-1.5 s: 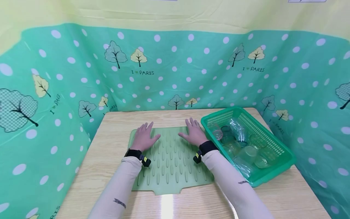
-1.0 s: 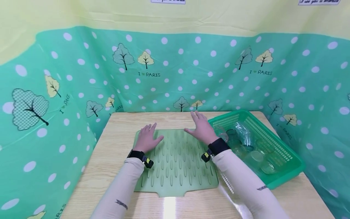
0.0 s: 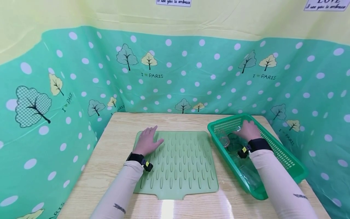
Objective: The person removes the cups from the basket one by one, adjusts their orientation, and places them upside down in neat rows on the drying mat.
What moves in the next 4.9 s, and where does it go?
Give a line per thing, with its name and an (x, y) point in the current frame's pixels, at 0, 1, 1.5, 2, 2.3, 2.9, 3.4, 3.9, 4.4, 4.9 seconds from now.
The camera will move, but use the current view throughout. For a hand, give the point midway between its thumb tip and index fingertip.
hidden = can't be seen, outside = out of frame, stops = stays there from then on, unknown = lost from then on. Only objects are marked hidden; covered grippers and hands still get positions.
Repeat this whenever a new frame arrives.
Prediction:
clear glass cup: (241, 130) (241, 131) (241, 131) (245, 127) (244, 124) (234, 116) (209, 117) (189, 126) (178, 130) (175, 133)
left hand: (157, 133) (155, 134) (156, 135) (158, 134) (158, 134) (159, 135) (162, 131) (170, 130) (174, 135) (173, 136)
right hand: (239, 128) (242, 136) (244, 134) (246, 130) (247, 125) (237, 116) (210, 118) (189, 127) (179, 130) (175, 133)

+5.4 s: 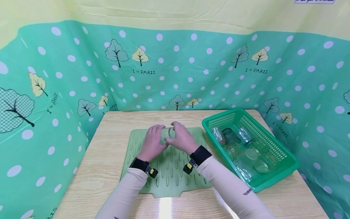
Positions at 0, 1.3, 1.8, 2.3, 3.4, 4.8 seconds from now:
clear glass cup: (166, 133) (145, 134) (144, 135) stops
left hand: (165, 135) (143, 135) (141, 137) (139, 134) (159, 132) (165, 135)
right hand: (166, 132) (186, 130) (187, 131) (188, 132) (182, 131) (221, 116)

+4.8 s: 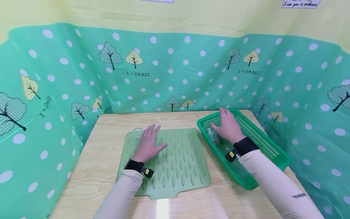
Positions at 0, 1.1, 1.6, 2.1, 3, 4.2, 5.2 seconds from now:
yellow-green glass cup: (255, 143) (255, 143) (253, 143) (252, 139) (236, 122) (192, 124) (177, 130)
right hand: (216, 116) (248, 141) (249, 141) (247, 139) (234, 120) (196, 121) (182, 129)

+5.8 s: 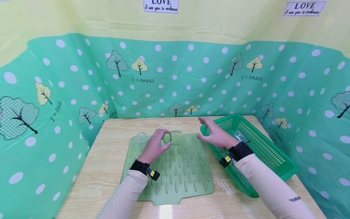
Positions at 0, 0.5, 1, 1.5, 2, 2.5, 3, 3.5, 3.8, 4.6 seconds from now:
left hand: (168, 138) (166, 138) (166, 140) (167, 138) (171, 140) (170, 135) (157, 131) (156, 133) (157, 133) (157, 136)

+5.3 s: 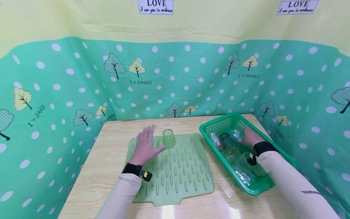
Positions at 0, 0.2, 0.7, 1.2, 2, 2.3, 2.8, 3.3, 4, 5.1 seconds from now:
blue-gray glass cup: (238, 135) (237, 135) (238, 135) (239, 131) (221, 118) (210, 121) (191, 131) (183, 139) (185, 142) (192, 143)
right hand: (240, 137) (239, 138) (240, 138) (244, 131) (223, 119) (212, 123) (194, 133) (186, 139) (195, 129) (200, 128)

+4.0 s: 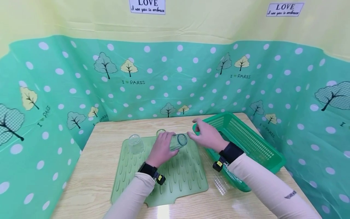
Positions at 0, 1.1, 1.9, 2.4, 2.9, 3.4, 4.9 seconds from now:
blue-gray glass cup: (178, 142) (185, 143) (188, 140) stops
pinkish glass cup: (209, 139) (209, 139) (209, 139) (209, 139) (208, 138) (207, 138) (211, 123)
left hand: (175, 143) (182, 143) (184, 140) (183, 137) (159, 137) (137, 144) (139, 146)
right hand: (189, 128) (193, 128) (205, 129) (208, 139) (208, 140) (208, 141) (212, 123)

